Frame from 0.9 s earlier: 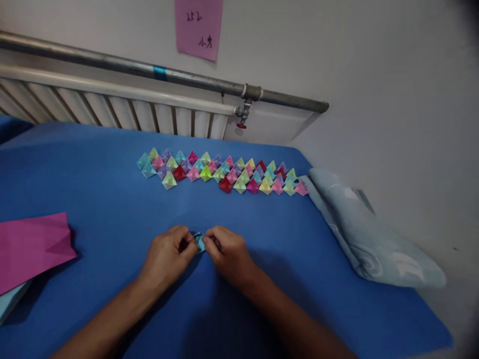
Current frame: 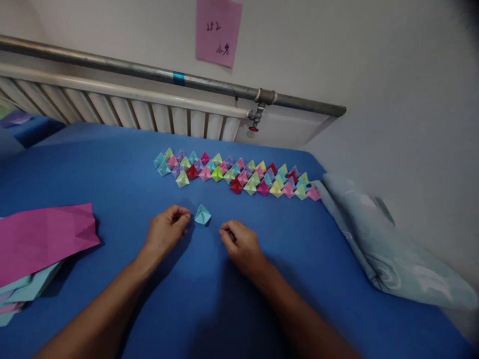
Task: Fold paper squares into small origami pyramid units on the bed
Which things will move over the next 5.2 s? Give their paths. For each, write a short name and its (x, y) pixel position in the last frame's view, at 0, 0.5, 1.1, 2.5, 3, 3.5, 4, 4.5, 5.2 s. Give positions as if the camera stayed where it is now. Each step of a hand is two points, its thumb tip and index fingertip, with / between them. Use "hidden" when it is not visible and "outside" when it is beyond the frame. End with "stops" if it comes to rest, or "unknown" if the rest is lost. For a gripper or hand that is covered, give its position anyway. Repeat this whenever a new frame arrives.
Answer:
light blue origami pyramid unit: (203, 215) (202, 214) (223, 185) stops
left hand: (191, 216)/(191, 216) (190, 214)/(190, 214) (191, 217)/(193, 215) (193, 219)/(194, 218) (193, 220)/(194, 219) (193, 221)/(196, 220) (190, 221)/(197, 219) (182, 224)/(189, 223) (147, 261)/(156, 257)
right hand: (221, 231)/(218, 236) (208, 221)/(204, 222) (226, 189)/(222, 191) (210, 207)/(206, 208) (228, 195)/(224, 194) (226, 199)/(222, 202) (222, 199)/(220, 203) (222, 227)/(215, 219) (219, 230)/(213, 224)

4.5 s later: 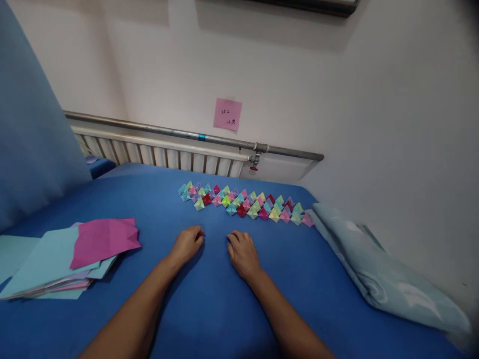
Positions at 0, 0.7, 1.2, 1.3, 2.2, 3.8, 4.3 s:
light blue paper square: (46, 259) (46, 259) (46, 259) (46, 259) (46, 259) hidden (43, 241)
left hand: (199, 237)/(204, 237) (173, 262)/(179, 260) (164, 272)/(168, 270) (165, 272)/(168, 271) (169, 272)/(172, 269) unknown

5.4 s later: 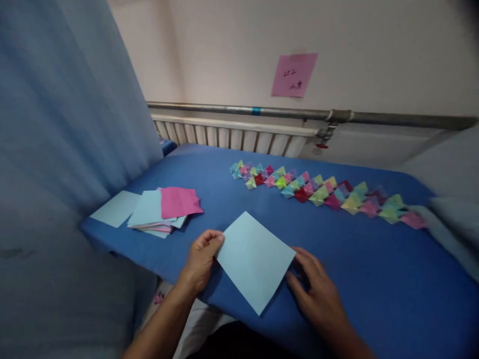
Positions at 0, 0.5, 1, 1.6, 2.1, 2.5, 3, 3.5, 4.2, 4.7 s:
light blue paper square: (254, 260) (213, 260) (125, 201) (136, 209) (134, 211) (129, 210) (129, 210) (129, 210) (142, 205) (145, 201)
magenta paper square: (180, 201) (180, 201) (180, 201) (180, 201) (180, 201) (180, 201) (189, 198) (208, 204) stops
left hand: (220, 234)/(217, 239) (206, 246)/(203, 241) (122, 206)/(118, 204) (136, 210)/(128, 210) (138, 214)/(131, 213) (153, 212)/(146, 201) (206, 203)/(207, 202) (181, 224)/(176, 202) (176, 213)/(163, 204) (154, 213)/(159, 207)
right hand: (282, 266)/(279, 248) (271, 272)/(267, 258) (269, 271)/(265, 260) stops

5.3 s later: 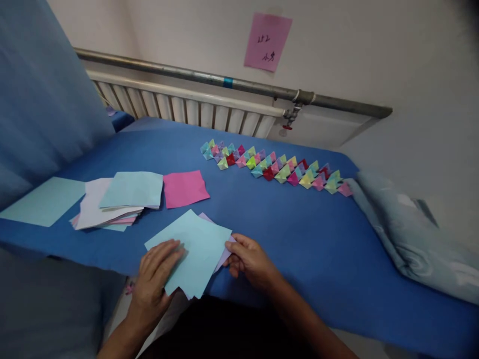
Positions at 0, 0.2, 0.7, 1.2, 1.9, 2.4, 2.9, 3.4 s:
light blue paper square: (192, 249) (182, 253) (160, 249) (169, 262) (145, 266) (116, 220) (148, 219) hidden
lavender paper square: (223, 255) (224, 257) (216, 261) (206, 285) (235, 234) stops
left hand: (174, 270)/(181, 251) (157, 264)/(147, 256) (161, 252)/(167, 267) (168, 269)/(167, 302) (166, 260)/(170, 267) (137, 238)/(143, 234) (161, 226)/(153, 216) (144, 206)/(137, 216)
right hand: (223, 239)/(224, 245) (222, 242)/(226, 249) (220, 243)/(227, 252) (216, 270)/(220, 277) (253, 239)/(254, 242) stops

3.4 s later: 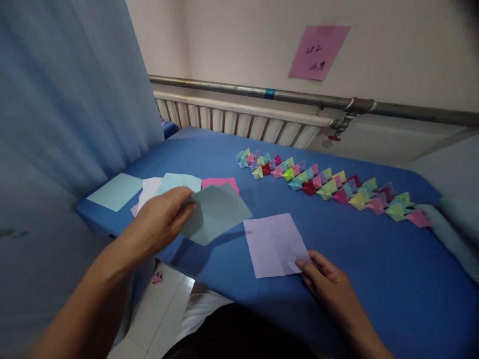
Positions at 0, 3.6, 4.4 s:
stack of colored paper squares: (166, 186) (174, 196) (158, 194)
left hand: (196, 206)/(189, 213) (168, 188)/(159, 181) (149, 195)/(140, 182)
right hand: (295, 257)/(295, 262) (292, 259)/(294, 261) (292, 263)/(297, 274)

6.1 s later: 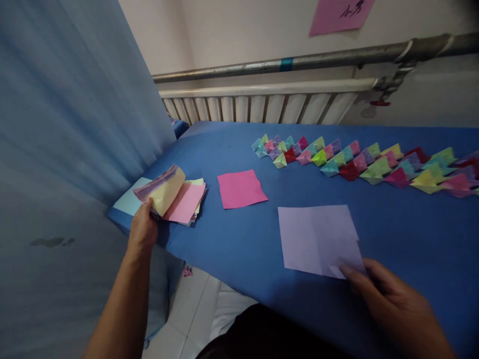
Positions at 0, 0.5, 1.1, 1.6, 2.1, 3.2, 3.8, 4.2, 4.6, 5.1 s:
lavender paper square: (319, 240) (321, 240) (319, 243) (323, 269) (321, 280) (326, 291) (336, 284) (335, 282) (322, 273) (254, 280)
right hand: (342, 266)/(344, 273) (353, 260)/(358, 273) (354, 266)/(342, 251) (360, 303)/(339, 281) (387, 329)/(360, 294) (406, 354)/(377, 339) (394, 295)/(394, 301) (385, 295)/(386, 305) (376, 311)/(352, 301) (333, 317)/(309, 296)

